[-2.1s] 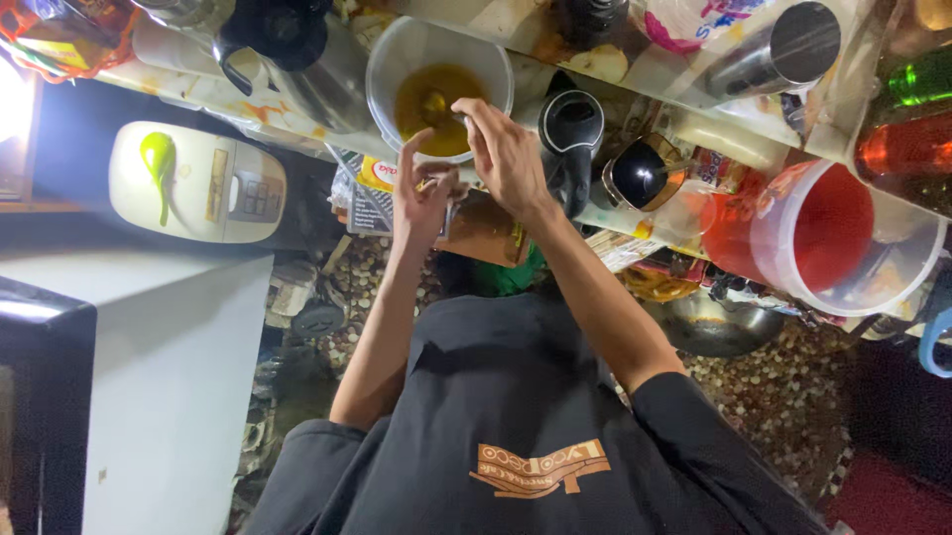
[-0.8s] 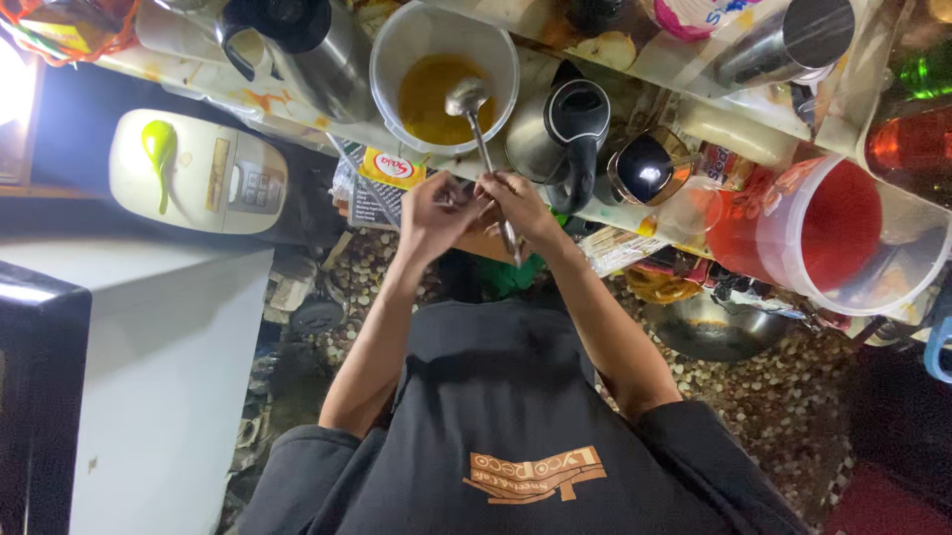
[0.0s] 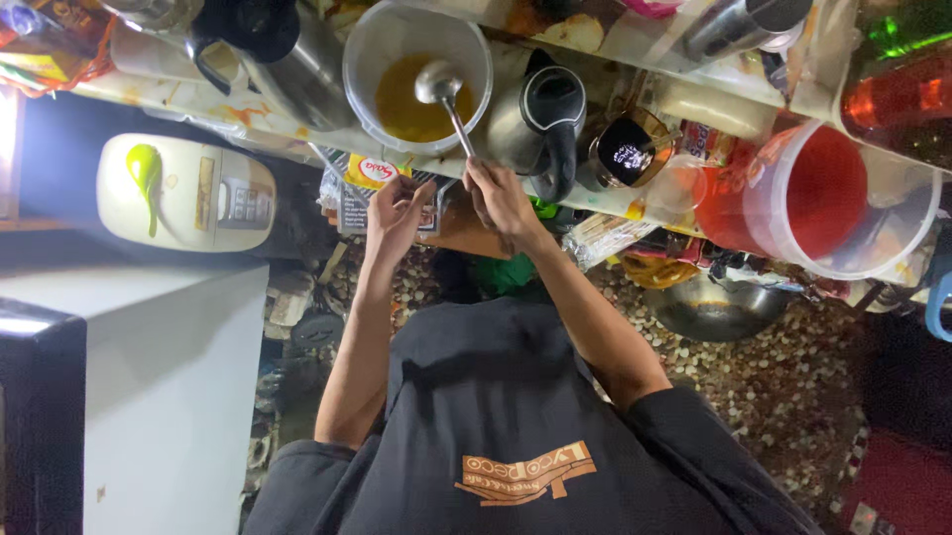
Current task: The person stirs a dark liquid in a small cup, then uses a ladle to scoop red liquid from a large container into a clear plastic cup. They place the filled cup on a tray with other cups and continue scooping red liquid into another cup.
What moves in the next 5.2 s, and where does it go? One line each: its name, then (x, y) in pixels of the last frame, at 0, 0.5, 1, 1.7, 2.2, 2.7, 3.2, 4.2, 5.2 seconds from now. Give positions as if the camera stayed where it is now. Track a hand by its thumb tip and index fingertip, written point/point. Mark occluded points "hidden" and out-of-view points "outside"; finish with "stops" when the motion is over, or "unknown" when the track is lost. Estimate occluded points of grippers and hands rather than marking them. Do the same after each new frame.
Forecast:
metal ladle: (455, 119) (468, 133) (638, 191) (810, 209) (778, 174) (753, 185) (745, 195) (802, 210) (871, 224)
clear plastic cup: (672, 190) (672, 190) (672, 190) (672, 190) (672, 190) (669, 182) (646, 185) (725, 172) (779, 202)
left hand: (432, 183)/(427, 190) (462, 211)/(463, 203) (599, 252)/(599, 225) (720, 236)/(726, 185) (728, 237)/(722, 179) (681, 200)/(659, 180) (651, 205)/(601, 176) (701, 198)/(704, 129) (740, 225)/(757, 159)
right hand: (474, 157)/(472, 188) (486, 171)/(480, 207) (665, 246)/(635, 247) (814, 273)/(830, 235) (789, 234)/(801, 186) (772, 220)/(767, 222) (767, 222)/(763, 213) (832, 239)/(824, 225) (916, 259)/(902, 240)

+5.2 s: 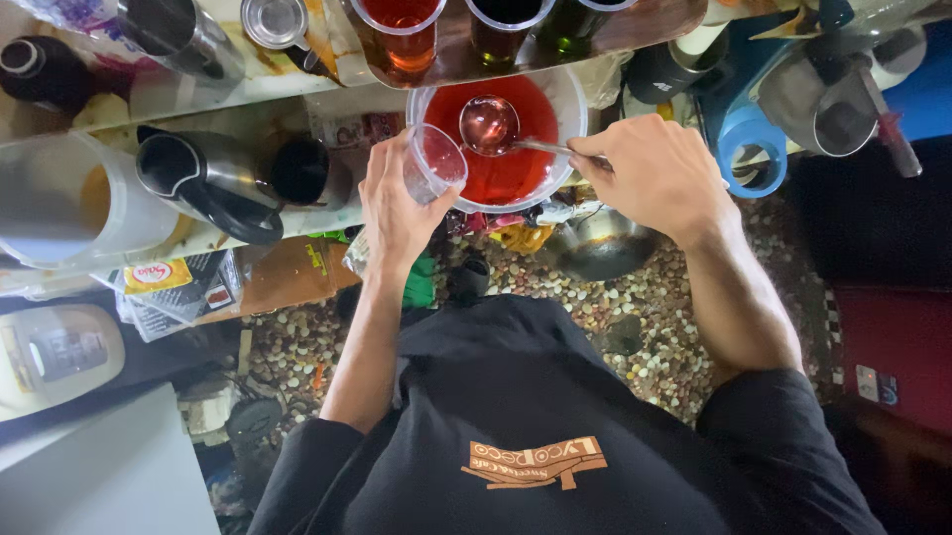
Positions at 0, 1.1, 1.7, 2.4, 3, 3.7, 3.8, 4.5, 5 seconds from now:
metal ladle: (533, 144) (531, 138) (524, 142) (436, 142) (378, 121) (374, 149) (377, 157) (408, 184) (527, 159)
clear plastic cup: (431, 163) (434, 165) (438, 161) (380, 166) (333, 152) (332, 153) (329, 157) (356, 162) (391, 176)
left hand: (455, 189)/(416, 129) (456, 188)/(416, 127) (465, 186)/(420, 125) (425, 173)/(369, 131) (384, 158)/(320, 115) (380, 169)/(327, 134) (378, 169)/(326, 133) (402, 184)/(346, 140) (432, 194)/(391, 150)
right hand: (579, 159)/(572, 145) (575, 158)/(565, 138) (570, 153)/(563, 138) (490, 151)/(480, 134) (437, 135)/(428, 112) (420, 182)/(409, 153) (424, 197)/(415, 168) (457, 235)/(444, 209) (556, 218)/(556, 188)

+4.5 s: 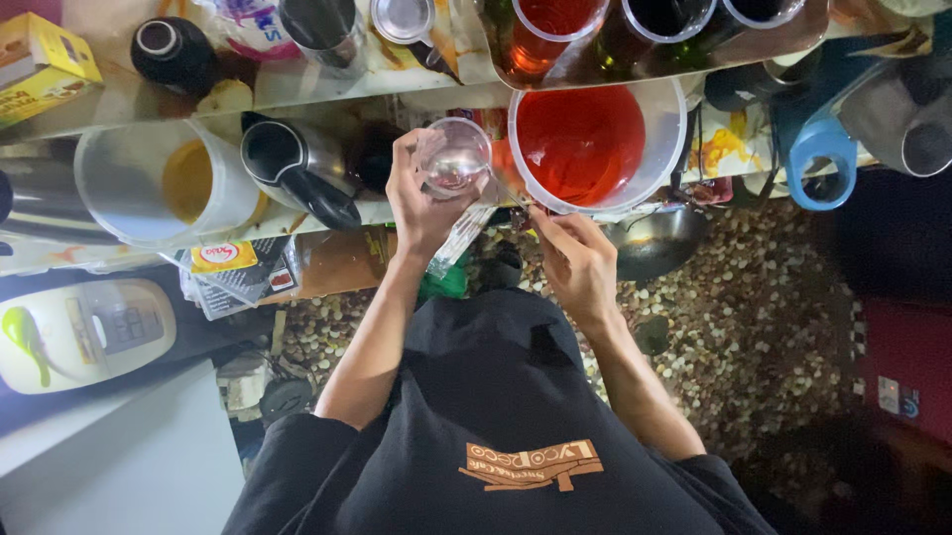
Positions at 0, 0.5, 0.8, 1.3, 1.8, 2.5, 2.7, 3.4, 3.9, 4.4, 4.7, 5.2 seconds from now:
metal ladle: (498, 181) (610, 161) (604, 129) (590, 114) (583, 120) (581, 150) (588, 150) (604, 155) (577, 148) (561, 156) (584, 161) (591, 164)
clear plastic cup: (454, 158) (498, 172) (510, 171) (513, 172) (507, 175) (506, 176) (508, 172) (534, 153) (525, 159) (510, 159) (485, 164) (480, 165)
left hand: (485, 180)/(433, 133) (515, 192)/(483, 147) (522, 194)/(497, 147) (518, 199)/(492, 146) (514, 198)/(488, 148) (510, 199)/(487, 146) (510, 198)/(488, 141) (536, 180)/(506, 112) (542, 166)/(490, 113) (537, 171)/(482, 117) (506, 179)/(466, 136) (497, 175)/(450, 130)
right hand: (540, 234)/(534, 208) (635, 222)/(637, 192) (630, 180)/(621, 155) (616, 158)/(607, 129) (612, 156)/(605, 142) (608, 171)/(608, 159) (622, 174)/(617, 162) (654, 186)/(648, 172) (621, 186)/(618, 158) (611, 193)/(604, 166) (630, 201)/(625, 178) (625, 199)/(620, 177)

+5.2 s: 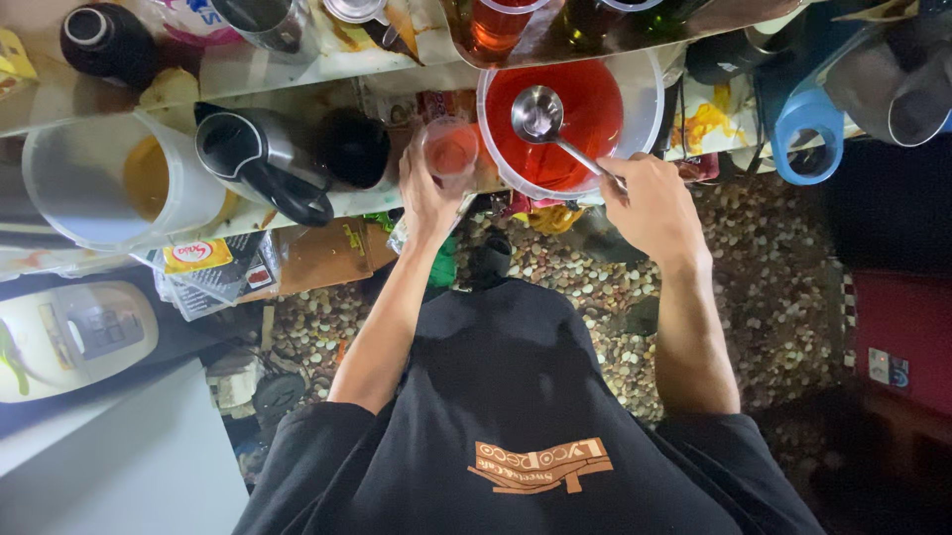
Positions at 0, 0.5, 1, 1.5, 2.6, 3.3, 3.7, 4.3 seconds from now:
metal ladle: (568, 146) (570, 138) (565, 129) (564, 137) (524, 149) stops
left hand: (474, 161)/(422, 115) (484, 151)/(429, 109) (485, 154)/(411, 103) (472, 174)/(459, 130) (507, 184)/(499, 157) (508, 178)/(503, 153) (515, 177)/(510, 154) (511, 181)/(509, 159)
right hand: (604, 181)/(599, 158) (606, 178)/(596, 155) (608, 186)/(592, 155) (594, 202)/(589, 175) (537, 169)/(524, 175) (552, 165)/(559, 149) (550, 161)/(539, 162) (534, 164)/(539, 164)

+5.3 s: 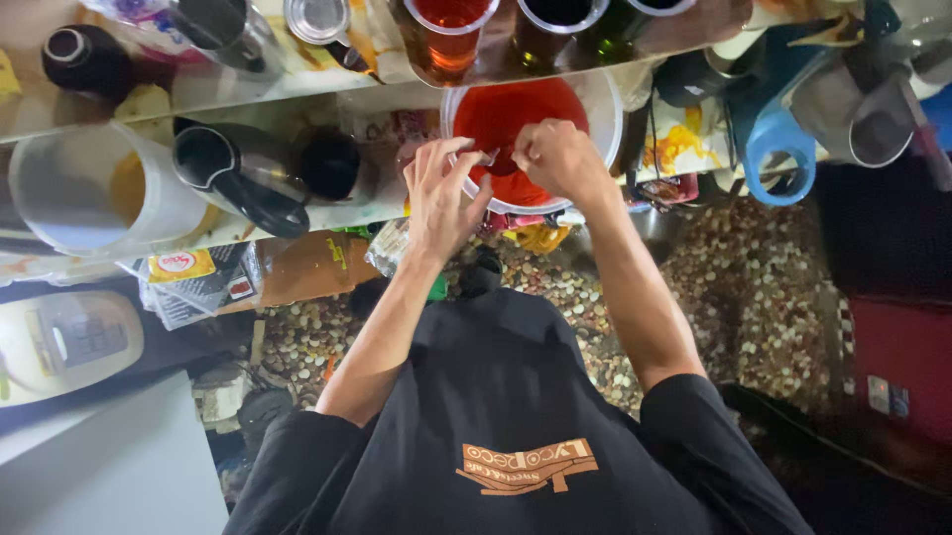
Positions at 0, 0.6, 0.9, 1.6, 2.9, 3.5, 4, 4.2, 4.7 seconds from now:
metal ladle: (503, 159) (538, 157) (538, 157) (538, 157) (538, 157) (538, 157) (538, 157) (538, 157) (551, 163)
steel shaker cup: (226, 26) (226, 26) (226, 26) (261, 82) (178, 295) (158, 250) (376, 194) (450, 185) (516, 163)
left hand: (484, 185)/(481, 161) (300, 121)/(253, 90) (285, 100)/(227, 50) (325, 139)/(250, 91) (265, 282)/(188, 273) (261, 258)/(198, 212) (431, 234)/(405, 161) (483, 228)/(464, 156) (527, 210)/(512, 138)
right hand: (515, 156)/(520, 150) (351, 108)/(337, 47) (324, 70)/outside (345, 131)/(324, 59) (251, 277)/(226, 263) (262, 250)/(242, 220) (459, 223)/(449, 190) (539, 199)/(534, 170) (578, 180)/(574, 175)

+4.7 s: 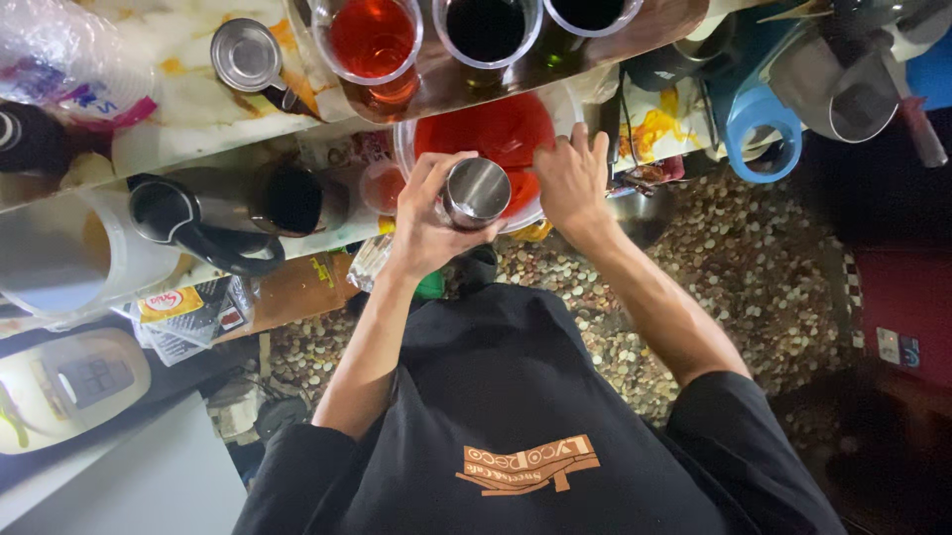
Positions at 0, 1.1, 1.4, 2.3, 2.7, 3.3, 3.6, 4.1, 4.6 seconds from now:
metal ladle: (524, 166) (502, 144) (505, 159) (471, 158) (504, 164) (472, 193) (515, 203) (291, 255) (78, 271)
steel shaker cup: (474, 193) (424, 195) (445, 207) (497, 256) (438, 235) (435, 223) (409, 232) (246, 288) (136, 319)
left hand: (500, 225)/(475, 155) (460, 216)/(415, 162) (478, 234)/(446, 172) (511, 288)/(512, 217) (469, 265)/(447, 199) (464, 251)/(432, 190) (439, 255)/(411, 201) (294, 297)/(249, 253) (187, 318)/(123, 298)
right hand: (556, 177)/(552, 172) (518, 168)/(499, 146) (528, 181)/(513, 163) (491, 180)/(474, 152) (509, 167)/(501, 153) (490, 194)/(478, 176) (508, 182)/(506, 167) (321, 234)/(337, 227) (138, 252)/(142, 248)

